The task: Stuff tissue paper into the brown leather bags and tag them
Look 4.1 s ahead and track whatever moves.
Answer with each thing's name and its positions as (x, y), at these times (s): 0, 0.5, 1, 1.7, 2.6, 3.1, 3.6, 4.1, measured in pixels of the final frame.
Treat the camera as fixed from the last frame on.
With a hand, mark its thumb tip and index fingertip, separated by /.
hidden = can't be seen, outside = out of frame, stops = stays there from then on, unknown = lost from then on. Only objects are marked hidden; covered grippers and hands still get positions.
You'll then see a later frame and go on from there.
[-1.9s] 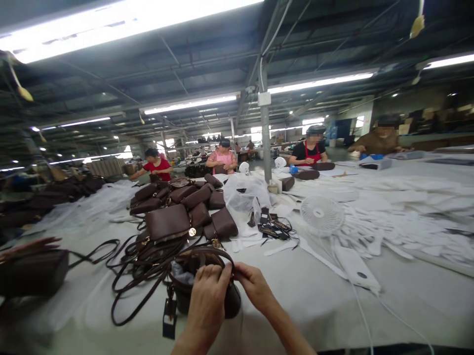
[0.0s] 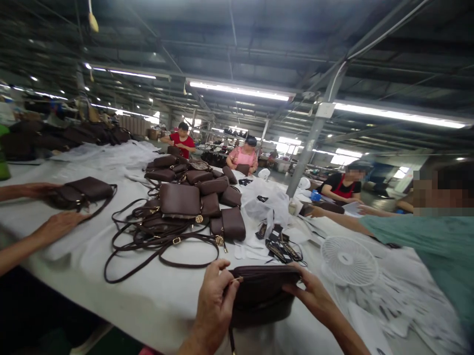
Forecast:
brown leather bag: (261, 294) (253, 295) (248, 289) (258, 282) (255, 283) (257, 282) (256, 284) (260, 284)
left hand: (233, 281)/(236, 290) (243, 301)/(257, 293) (243, 292)/(249, 277) (260, 292)/(264, 300) (271, 297)/(279, 290) (267, 296)/(272, 298) (255, 281)/(258, 283) (250, 279)/(251, 258)
right hand: (284, 284)/(283, 275) (266, 271)/(265, 289) (258, 271)/(257, 270) (269, 278)/(270, 279) (277, 290)/(273, 288) (279, 293)/(268, 274) (267, 258)/(266, 270) (263, 259)/(264, 274)

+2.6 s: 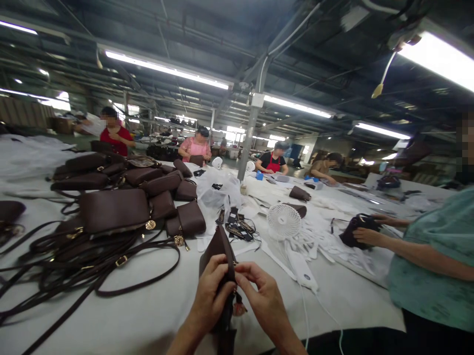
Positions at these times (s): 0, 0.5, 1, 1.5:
left hand: (233, 281)/(239, 271) (229, 283)/(234, 282) (218, 273)/(220, 273) (213, 273)/(211, 251)
right hand: (237, 273)/(234, 273) (240, 274)/(228, 261) (225, 247)/(226, 258) (221, 249)/(225, 263)

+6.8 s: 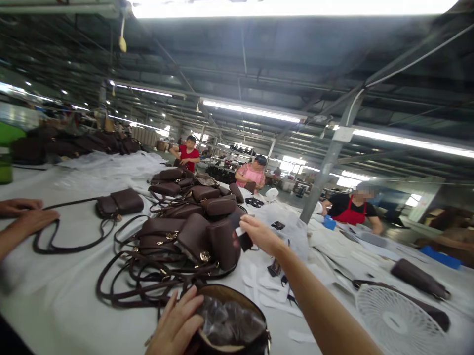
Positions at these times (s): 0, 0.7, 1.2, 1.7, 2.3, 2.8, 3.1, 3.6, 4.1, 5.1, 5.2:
brown leather bag: (226, 323) outside outside outside (202, 353) (203, 354) outside (210, 353) (215, 341) outside outside
black hang tag: (244, 239) (274, 328) outside hidden hidden hidden outside (226, 354) (227, 352) hidden hidden
left hand: (191, 334)/(208, 321) outside outside outside (180, 297)/(180, 298) (176, 295)/(180, 299) (178, 292)/(181, 296) (182, 317)/(187, 311) (192, 301)/(193, 307) (172, 302)/(173, 304) (175, 299)/(175, 301)
right hand: (241, 224)/(241, 227) (281, 310)/(269, 294) outside outside (187, 327)/(187, 341) (193, 297)/(197, 307) (194, 296)/(197, 305) (193, 290)/(197, 298) (197, 291)/(198, 296) (186, 294)/(183, 304) (187, 294)/(185, 305)

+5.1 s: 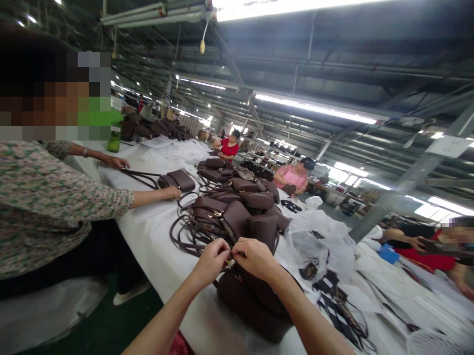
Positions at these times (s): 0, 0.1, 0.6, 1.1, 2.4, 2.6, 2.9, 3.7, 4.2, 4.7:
brown leather bag: (254, 301) (253, 301) (255, 299) (258, 299) (260, 301) (257, 297) (255, 291) (264, 299) (258, 302) (263, 313)
black hang tag: hidden hidden hidden hidden (251, 253) (243, 256) (224, 246) (199, 246) (182, 246) (248, 353)
left hand: (228, 254)/(229, 256) (230, 253)/(230, 255) (234, 257)/(231, 254) (231, 257)/(231, 260) (237, 250)/(230, 249) (229, 246)/(228, 254) (222, 244)/(226, 247) (228, 248)/(226, 260) (176, 239)/(176, 241) (234, 250)/(235, 262)
right hand: (237, 254)/(233, 259) (237, 254)/(235, 261) (239, 254)/(235, 260) (240, 253)/(236, 259) (260, 245)/(262, 248) (247, 241)/(241, 246) (236, 247)/(231, 250) (232, 255)/(227, 256) (266, 300)/(262, 271) (269, 302)/(269, 295)

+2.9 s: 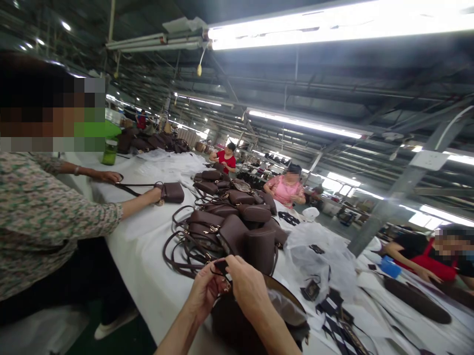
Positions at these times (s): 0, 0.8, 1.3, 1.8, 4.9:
brown leather bag: (256, 319) (265, 329) (261, 334) (266, 348) (279, 315)
black hang tag: (221, 266) (195, 267) (176, 267) outside outside
left hand: (219, 265)/(224, 267) (225, 269)/(223, 283) (170, 260)/(170, 261) (232, 270)/(233, 284) (233, 201)/(243, 207)
right hand: (233, 267)/(228, 271) (229, 276)/(225, 277) (267, 329)/(262, 294) (271, 332)/(271, 323) (333, 320)/(333, 329)

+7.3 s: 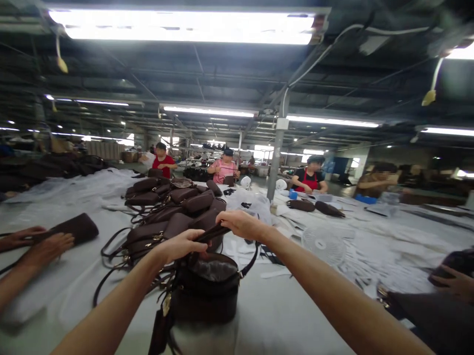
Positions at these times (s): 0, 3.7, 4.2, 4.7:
brown leather bag: (206, 289) (219, 283) (216, 283) (220, 280)
white tissue paper strip: hidden (298, 289) (297, 272) (260, 241)
left hand: (209, 251)/(211, 247) (216, 239)/(209, 244) stops
right hand: (222, 222)/(215, 225) (309, 300)/(306, 302) (294, 264)/(297, 271) (258, 242)/(259, 250)

